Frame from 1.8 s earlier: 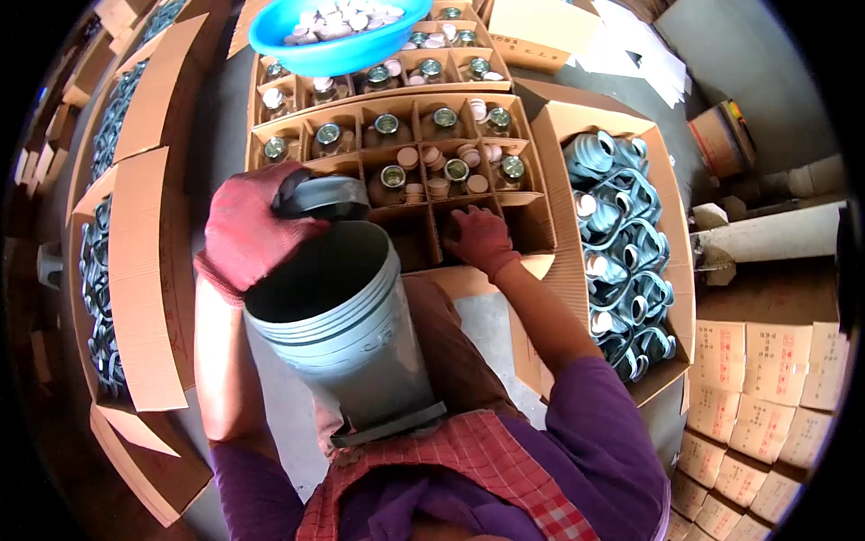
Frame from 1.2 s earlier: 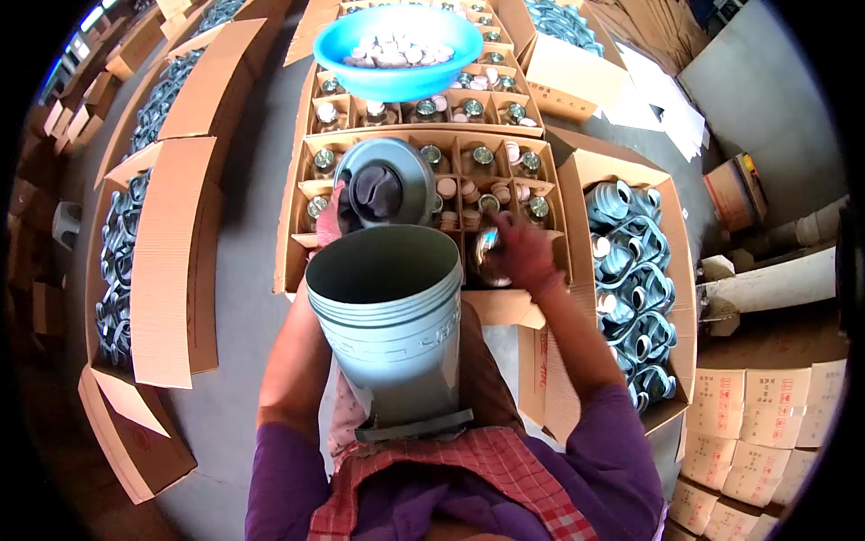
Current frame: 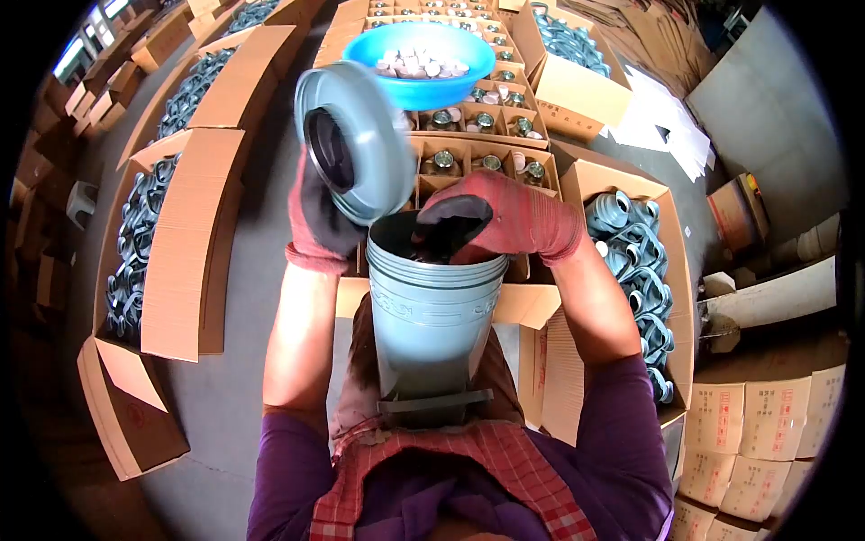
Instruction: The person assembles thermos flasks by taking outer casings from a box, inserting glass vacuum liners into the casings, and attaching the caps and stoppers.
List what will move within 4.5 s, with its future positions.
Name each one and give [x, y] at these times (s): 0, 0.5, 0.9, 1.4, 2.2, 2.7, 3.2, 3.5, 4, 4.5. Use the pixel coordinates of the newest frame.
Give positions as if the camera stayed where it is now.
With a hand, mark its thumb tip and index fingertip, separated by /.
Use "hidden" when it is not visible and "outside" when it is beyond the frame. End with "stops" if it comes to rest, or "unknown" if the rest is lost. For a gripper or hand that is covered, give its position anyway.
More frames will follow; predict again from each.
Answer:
blue-grey thermos casing: [432, 318] [430, 318] [431, 346] [427, 320] [425, 351] [430, 315] [438, 328] [439, 328] [430, 306] [436, 362]
round blue-grey base cap: [351, 142] [447, 218] [441, 247] [434, 227] [434, 255] [441, 228] [468, 230] [461, 237] [434, 220] [451, 286]
left hand: [334, 146]/[346, 118] [401, 277]/[409, 210] [403, 341]/[402, 251] [380, 279]/[390, 217] [462, 305]/[443, 207] [400, 224]/[408, 202] [475, 266]/[464, 212] [465, 260]/[458, 202] [381, 234]/[399, 213] [446, 239]/[474, 241]
right hand: [451, 259]/[419, 224] [519, 211]/[472, 187] [500, 328]/[489, 231] [485, 273]/[475, 207] [432, 271]/[444, 228] [536, 198]/[467, 174] [520, 187]/[456, 173] [530, 186]/[459, 171] [506, 227]/[469, 202] [475, 292]/[451, 252]

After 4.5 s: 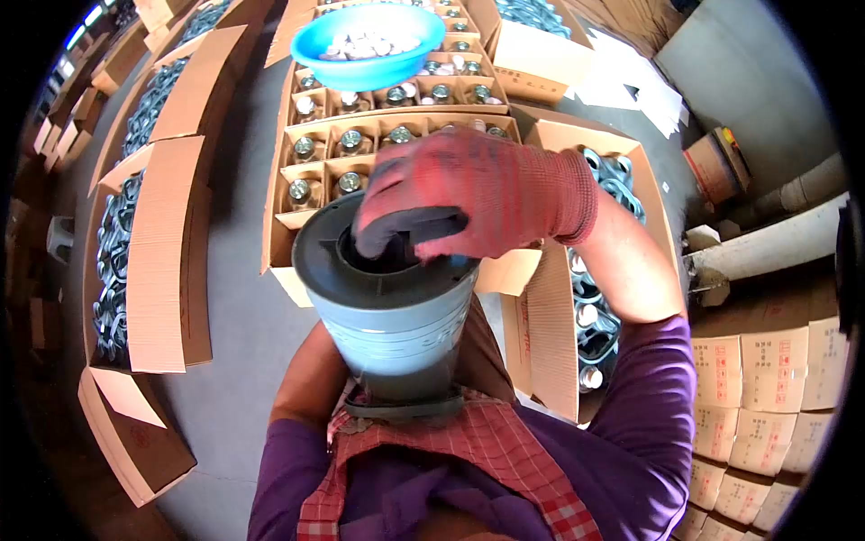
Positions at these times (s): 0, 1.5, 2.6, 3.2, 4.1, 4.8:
blue-grey thermos casing: [399, 338] [456, 285] [593, 174] [564, 165] stops
blue-grey thermos casing: hidden hidden hidden [642, 333] [641, 287] [426, 303]
round blue-grey base cap: [383, 254] [535, 200] [563, 159] hidden hidden hidden
round blue-grey base cap: hidden hidden hidden hidden [492, 173] [445, 192]
left hand: [395, 211]/[425, 209] [403, 285]/[409, 282] [528, 250]/[527, 229] [529, 256]/[533, 235] [549, 319]/[556, 309] [416, 272]/[422, 253]
right hand: [409, 257]/[379, 218] [571, 292]/[590, 234] [637, 191]/[646, 161] [649, 319]/[659, 310] [791, 392]/[786, 370] [465, 209]/[473, 167]

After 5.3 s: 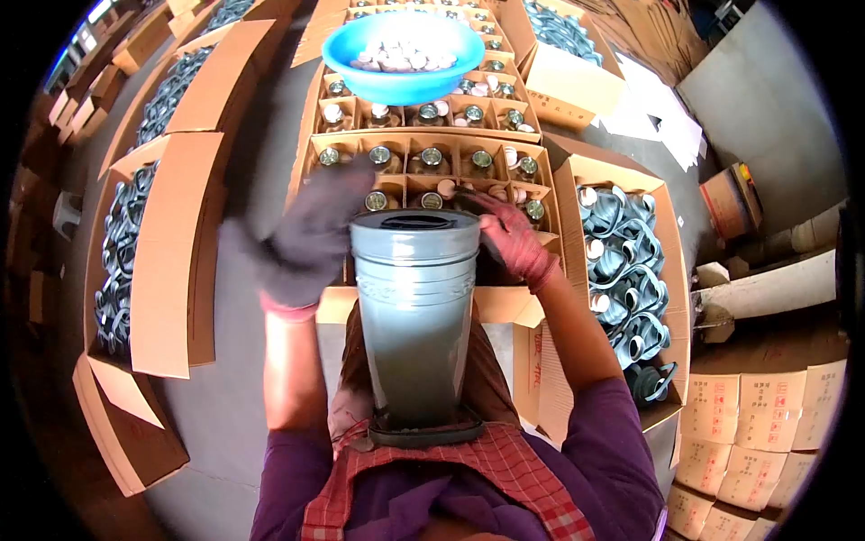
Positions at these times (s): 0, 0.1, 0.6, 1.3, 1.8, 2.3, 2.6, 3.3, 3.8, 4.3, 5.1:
blue-grey thermos casing: [416, 325] [416, 325] [427, 294] [408, 301] [405, 307] [405, 307] [405, 307] [405, 307] [425, 345] stops
round blue-grey base cap: [415, 226] [415, 226] [434, 212] [414, 187] [396, 163] [378, 189] [396, 187] [296, 133] [268, 211] [312, 172] [318, 168]
silvered glass vacuum liner: [534, 212] [534, 212] [534, 212] [534, 212] [525, 209] [528, 208] [528, 218] [423, 127] [421, 271] [431, 263] [431, 263]
small cork stopper: hidden hidden hidden [534, 212] [530, 207] [513, 215] [499, 222] [430, 256] hidden hidden hidden
left hand: [249, 207]/[353, 154] [264, 191]/[335, 141] [385, 235]/[389, 195] [405, 218]/[415, 167] [384, 163]/[380, 140] [347, 181]/[348, 175] [370, 183]/[374, 176] [400, 127]/[424, 117] [325, 157]/[389, 146] [267, 180]/[285, 156] [265, 178]/[285, 155]
right hand: [475, 220]/[463, 189] [505, 219]/[472, 171] [515, 193]/[524, 185] [539, 218]/[542, 200] [516, 217]/[538, 193] [517, 201]/[547, 190] [518, 225]/[542, 196] [521, 176]/[486, 81] [460, 273]/[424, 234] [588, 391]/[606, 194] [480, 179]/[451, 85]

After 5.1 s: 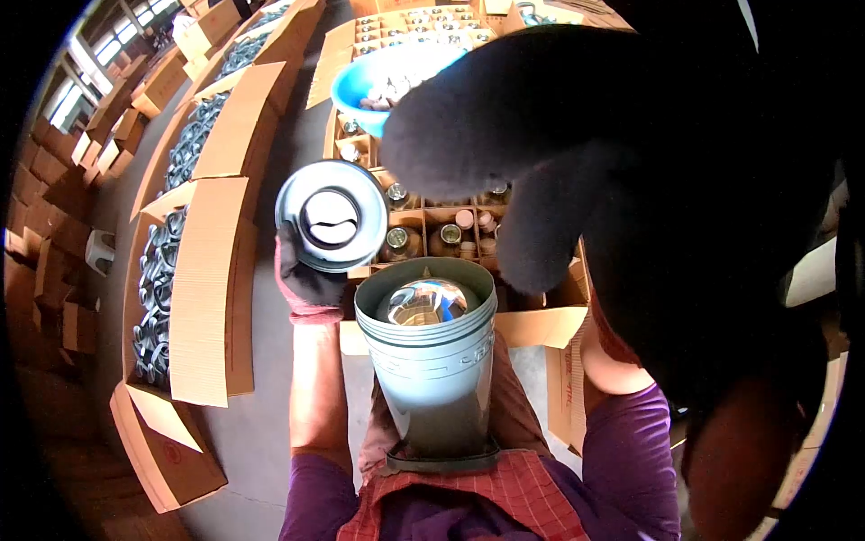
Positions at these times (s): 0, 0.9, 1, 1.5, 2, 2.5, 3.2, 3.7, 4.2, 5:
blue-grey thermos casing: [432, 365] [435, 369] [428, 363] [430, 375] [434, 371] [430, 362] [392, 351] [392, 351] [426, 371] [444, 417]
round blue-grey base cap: [331, 216] [436, 294] [420, 281] [434, 286] [448, 285] [426, 281] [386, 273] [386, 273] [421, 296] [433, 385]
left hand: [282, 230]/[299, 207] [385, 353]/[393, 299] [344, 320]/[374, 284] [422, 343]/[405, 289] [440, 352]/[431, 295] [357, 319]/[374, 276] [232, 512]/[198, 197] [298, 405]/[316, 234] [385, 353]/[386, 301] [430, 331]/[451, 306]
right hand: [440, 237]/[418, 143] [489, 241]/[461, 267] [499, 244]/[463, 265] [526, 215]/[445, 198] [521, 228]/[441, 221] [522, 243]/[470, 225] unknown

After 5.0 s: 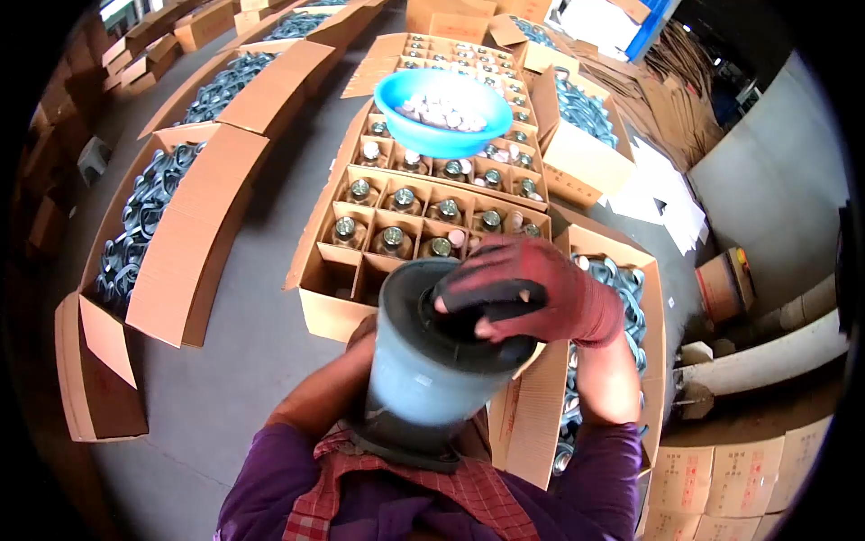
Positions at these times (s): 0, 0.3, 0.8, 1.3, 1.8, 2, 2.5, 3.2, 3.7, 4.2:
blue-grey thermos casing: [430, 372] [480, 386] [489, 397] [488, 396] [504, 400] [469, 359] [611, 406] [652, 477] [589, 450] [590, 451]
round blue-grey base cap: [453, 314] [558, 333] [555, 354] [547, 349] [571, 351] [520, 290] [690, 369] hidden hidden hidden
small cork stopper: hidden hidden hidden hidden hidden hidden [530, 452] hidden hidden [600, 456]
left hand: [428, 301]/[448, 288] [452, 336]/[455, 349] [473, 323]/[490, 333] [466, 333]/[489, 331] [438, 375]/[445, 364] [417, 368]/[431, 369] [587, 368]/[594, 370] [575, 380]/[577, 379] [557, 366]/[559, 371] [556, 363]/[561, 367]
right hand: [480, 336]/[453, 304] [553, 314]/[557, 291] [573, 366]/[572, 330] [565, 369]/[565, 334] [595, 332]/[591, 316] [558, 407]/[575, 356] [495, 490]/[512, 470] [690, 508]/[687, 494] [600, 446]/[601, 446] [613, 426]/[617, 433]

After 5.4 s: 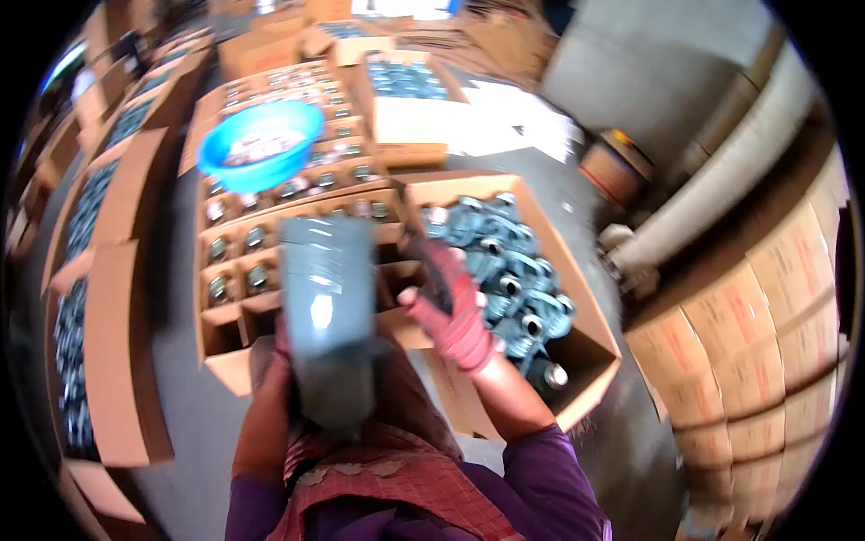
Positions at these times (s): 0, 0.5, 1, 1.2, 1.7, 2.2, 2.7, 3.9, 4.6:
blue-grey thermos casing: [330, 318] [259, 350] [235, 327] [227, 318] [226, 337] [235, 332] [250, 336] [302, 358] [298, 361]
round blue-grey base cap: [327, 230] [246, 277] [228, 272] [211, 251] [203, 269] [208, 260] [220, 250] [153, 265] [246, 275]
silvered glass vacuum liner: [294, 230] [294, 230] [294, 230] [294, 230] [294, 230] [294, 230] [289, 235] [242, 289] hidden
left hand: [311, 313]/[334, 310] [187, 262]/[240, 237] [211, 280]/[200, 262] [212, 261]/[201, 243] [206, 288]/[197, 257] [211, 274]/[202, 253] [202, 241]/[198, 247] [168, 247]/[192, 224] [219, 315]/[226, 274]
right hand: [394, 301]/[404, 258] [265, 285]/[253, 262] [248, 233]/[242, 232] [311, 233]/[317, 229] [308, 252]/[303, 248] [287, 229]/[293, 212] [291, 235]/[284, 214] [255, 288]/[234, 273] [309, 241]/[285, 246]

